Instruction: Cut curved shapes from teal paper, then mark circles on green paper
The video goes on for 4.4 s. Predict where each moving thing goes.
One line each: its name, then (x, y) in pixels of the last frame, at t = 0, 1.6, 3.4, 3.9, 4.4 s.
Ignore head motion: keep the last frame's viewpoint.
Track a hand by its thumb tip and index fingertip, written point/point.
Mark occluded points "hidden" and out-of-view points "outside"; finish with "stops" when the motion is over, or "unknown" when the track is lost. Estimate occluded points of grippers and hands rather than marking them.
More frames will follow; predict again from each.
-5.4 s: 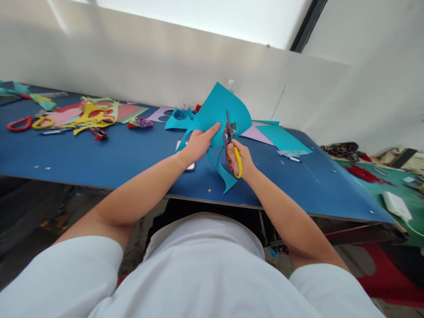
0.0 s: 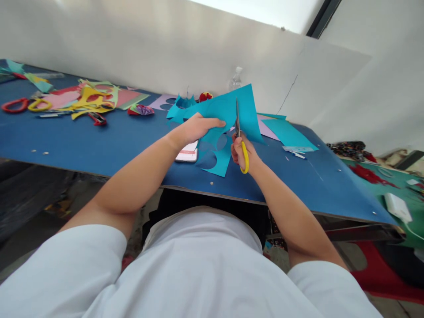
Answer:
teal paper sheet with curved cutouts: (229, 109) (227, 109) (225, 115) (225, 115) (239, 111)
scissors with yellow and red handles: (241, 142) (240, 141) (240, 142) (239, 141) (248, 137)
left hand: (225, 125)/(215, 125) (222, 117)/(202, 115) (219, 124)/(200, 120) (221, 122)/(199, 118) (213, 115)/(205, 119)

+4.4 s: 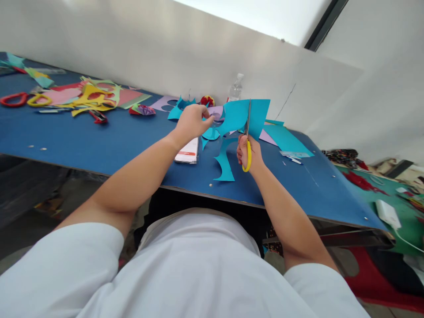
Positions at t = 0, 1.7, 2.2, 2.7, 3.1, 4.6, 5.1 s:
left hand: (214, 118)/(207, 122) (239, 120)/(219, 137) (242, 124)/(221, 139) (241, 129)/(224, 138) (242, 129)/(223, 141) unknown

